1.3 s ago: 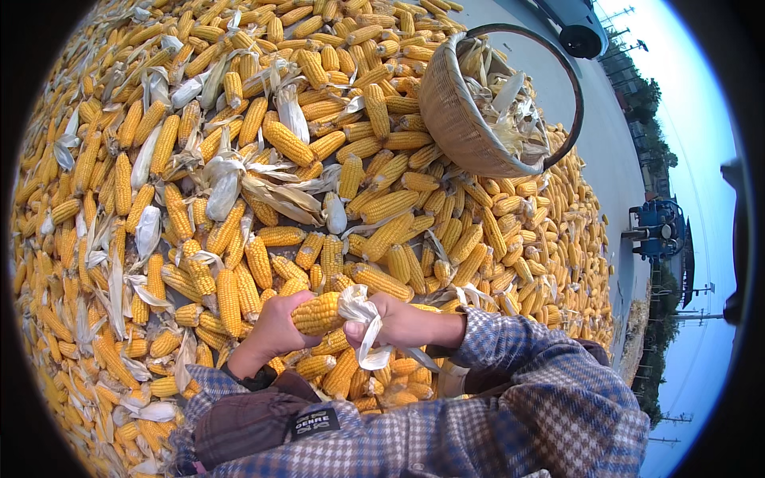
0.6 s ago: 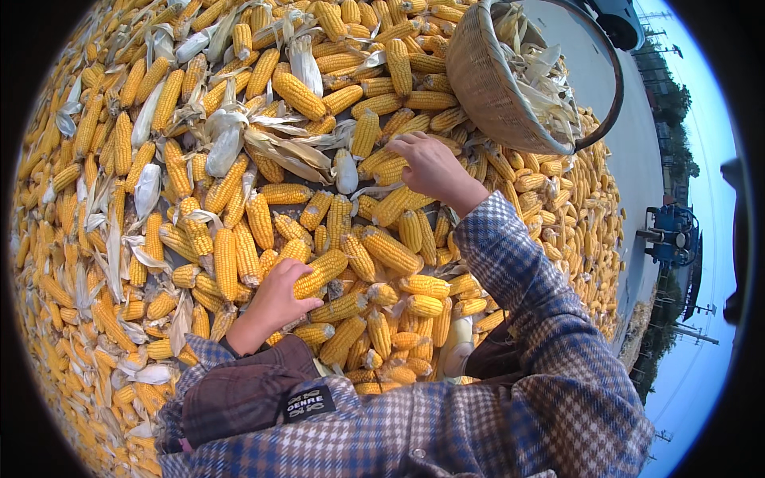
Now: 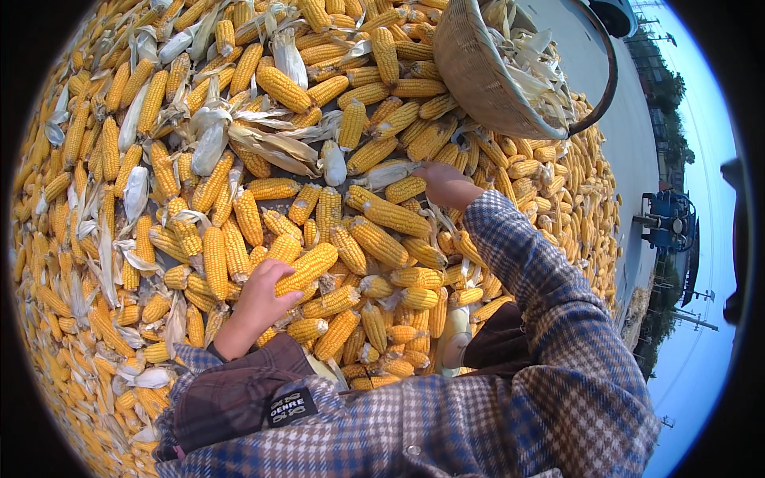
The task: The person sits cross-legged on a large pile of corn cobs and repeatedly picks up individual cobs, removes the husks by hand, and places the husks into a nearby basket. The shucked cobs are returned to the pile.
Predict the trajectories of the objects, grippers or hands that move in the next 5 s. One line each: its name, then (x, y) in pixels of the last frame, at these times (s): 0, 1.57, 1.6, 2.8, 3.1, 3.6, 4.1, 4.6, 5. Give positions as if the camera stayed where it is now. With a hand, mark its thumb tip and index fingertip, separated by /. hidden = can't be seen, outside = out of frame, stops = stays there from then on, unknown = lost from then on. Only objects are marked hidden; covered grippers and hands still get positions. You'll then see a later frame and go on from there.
corn ear with pale husk: (388, 174) (274, 223) (274, 223) (265, 184) (233, 227) (212, 240) (219, 275) (223, 284) hidden
cream corn husk: hidden hidden hidden (270, 301) (248, 288) (264, 208) (258, 316) (537, 83) hidden
left hand: (300, 294)/(291, 271) (225, 252)/(209, 243) (226, 252)/(211, 242) (263, 271)/(267, 270) (205, 236)/(209, 219) (183, 239)/(180, 235) (217, 257)/(215, 251) (210, 254)/(216, 256) (230, 362)/(222, 368)
right hand: (429, 198)/(421, 179) (286, 221)/(279, 193) (286, 220)/(279, 191) (254, 267)/(246, 219) (249, 266)/(244, 225) (255, 256)/(260, 236) (265, 318)/(270, 309) (524, 48)/(536, 14) (299, 182)/(290, 130)

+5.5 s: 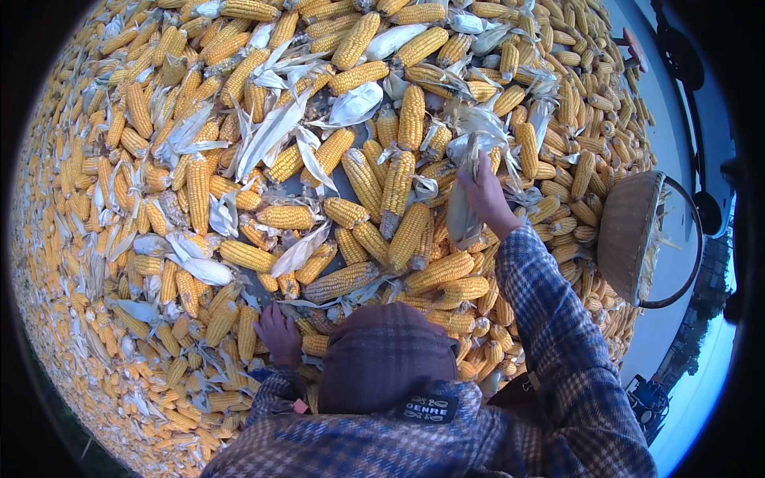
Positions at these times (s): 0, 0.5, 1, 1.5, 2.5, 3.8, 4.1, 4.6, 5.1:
corn ear with brown husk: (464, 206) (442, 221) (435, 215) (440, 206) (461, 87) (508, 105) (482, 104) (477, 92) (476, 116)
left hand: (289, 319)/(275, 304) (290, 319)/(281, 306) (287, 315)/(278, 306) (288, 318)/(282, 308) (473, 123)/(438, 95) (489, 92)/(482, 85) (456, 71)/(450, 79) (396, 52)/(390, 53) (435, 50)/(432, 62)
right hand: (455, 181)/(476, 159) (428, 173)/(466, 148) (422, 167)/(456, 144) (426, 177)/(441, 160) (469, 81)/(459, 82) (503, 83)/(502, 79) (478, 86)/(473, 77) (561, 82)/(568, 79) (470, 70)/(464, 76)

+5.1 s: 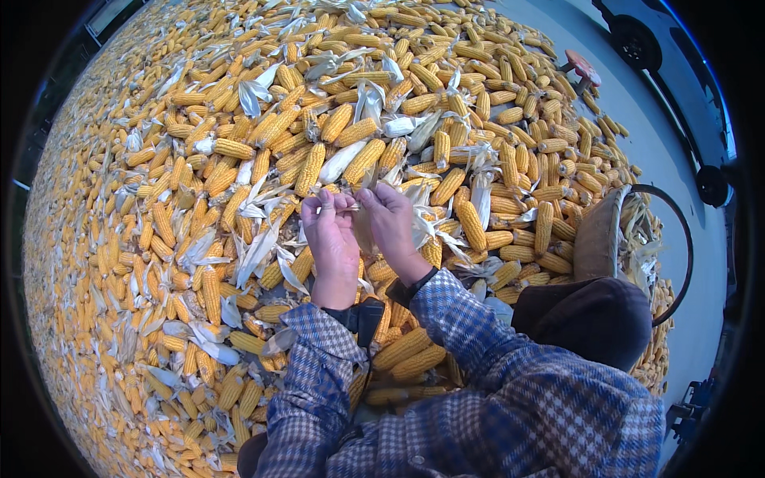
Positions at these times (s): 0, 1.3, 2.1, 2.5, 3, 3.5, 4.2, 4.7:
corn ear with brown husk: (363, 227) (355, 219) (344, 230) (325, 218) (348, 197) (298, 228) (295, 235) (292, 241)
tan and white corn husks: hidden (356, 272) (371, 284) (355, 277) (326, 242) (332, 248) (327, 252) (335, 282)
left hand: (324, 189)/(326, 197) (330, 186)/(341, 186) (324, 200)/(336, 202) (310, 209)/(320, 204) (395, 235)/(396, 238) (316, 225)/(305, 210) (319, 236)/(302, 221) (308, 237)/(292, 220)
right hand: (360, 191)/(361, 195) (355, 252)/(358, 214) (339, 276)/(331, 227) (322, 251)/(330, 213) (355, 206)/(356, 198) (343, 207)/(318, 213) (320, 242)/(330, 178) (320, 268)/(312, 222)

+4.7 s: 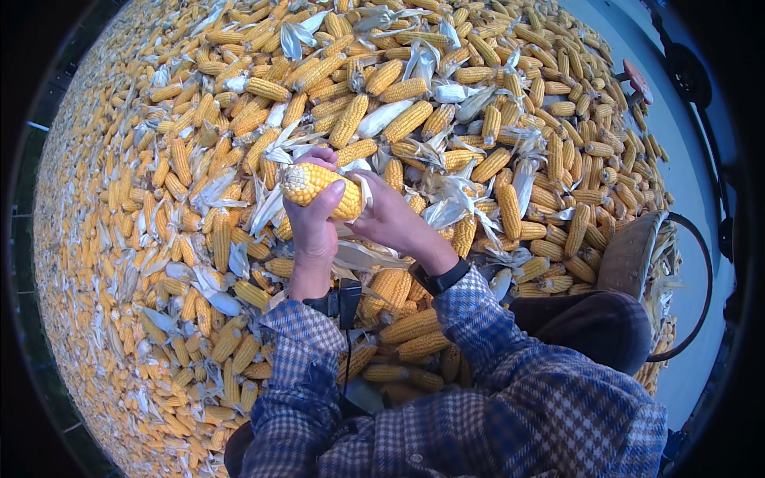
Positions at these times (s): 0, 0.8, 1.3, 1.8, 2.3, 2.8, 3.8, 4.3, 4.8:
corn ear with brown husk: (322, 191) (319, 202) (258, 225) hidden hidden hidden hidden hidden hidden
tan and white corn husks: (362, 245) (350, 264) (340, 263) (344, 252) (673, 264) hidden hidden hidden hidden
corn ear with whitish husk: (445, 213) (445, 213) (445, 213) (445, 213) (445, 213) (445, 213) (414, 208) (411, 212) (423, 205)
left hand: (343, 189)/(327, 167) (330, 181)/(326, 175) (276, 218)/(257, 216) (305, 294)/(304, 296) (318, 250)/(309, 257) (358, 243)/(344, 231) (398, 188)/(408, 192) (402, 194)/(399, 190) (409, 190)/(404, 187)
right hand: (348, 226)/(347, 173) (333, 240)/(328, 231) (370, 260)/(373, 255) (378, 240)/(368, 225) (680, 250)/(697, 232) (505, 214)/(489, 178) (418, 183)/(422, 191) (418, 191)/(427, 200) (429, 194)/(434, 189)

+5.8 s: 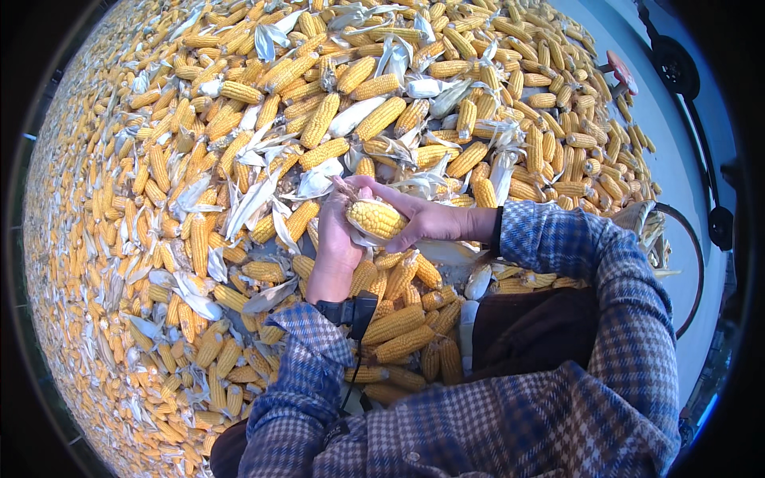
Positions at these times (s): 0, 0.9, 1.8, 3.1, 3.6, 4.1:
corn ear with whitish husk: (375, 219) (396, 141) (464, 176) hidden hidden hidden
bunch of white corn husks: hidden (384, 276) hidden (353, 263) (387, 312) (426, 261)
left hand: (342, 179)/(363, 179) (389, 229)/(382, 225) (399, 256)/(376, 234) (363, 238)/(377, 235) (406, 262)/(409, 268) (429, 269)/(414, 240)
right hand: (392, 249)/(364, 187) (383, 160)/(378, 160) (459, 207)/(463, 173) (383, 214)/(394, 209) (406, 314)/(401, 312) (393, 194)/(391, 205)

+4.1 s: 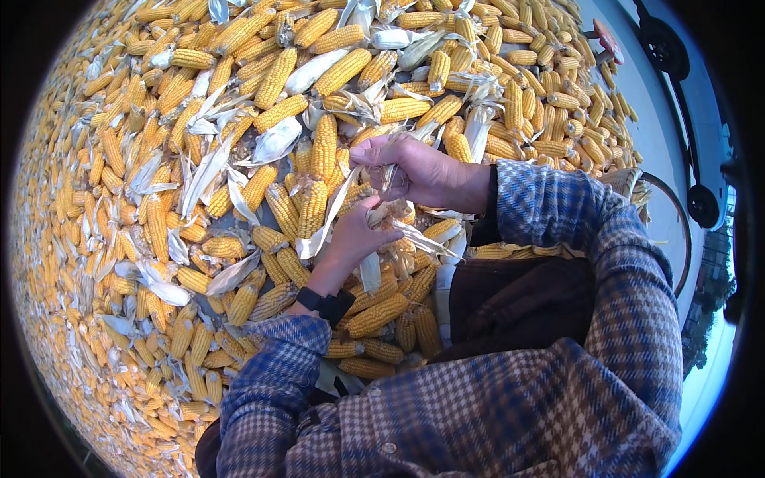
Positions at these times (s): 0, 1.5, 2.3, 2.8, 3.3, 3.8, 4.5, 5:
corn ear with whitish husk: hidden (397, 227) (364, 204) (357, 204) (401, 202) (372, 206) stops
bunch of white corn husks: (397, 225) (333, 207) (284, 164) (284, 180) (329, 225) (310, 211) (204, 202) (223, 185)
left hand: (400, 234)/(382, 202) (354, 197)/(363, 187) (324, 154)/(322, 145) (252, 145)/(273, 165) (302, 172)/(320, 197) (283, 159)/(294, 193) (160, 160)/(187, 186) (243, 155)/(244, 161)
right hand: (354, 151)/(352, 164) (399, 205)/(406, 201) (387, 244)/(372, 215) (352, 259)/(336, 234) (430, 181)/(409, 175) (400, 238)/(367, 188) (472, 221)/(469, 213) (450, 221)/(451, 214)

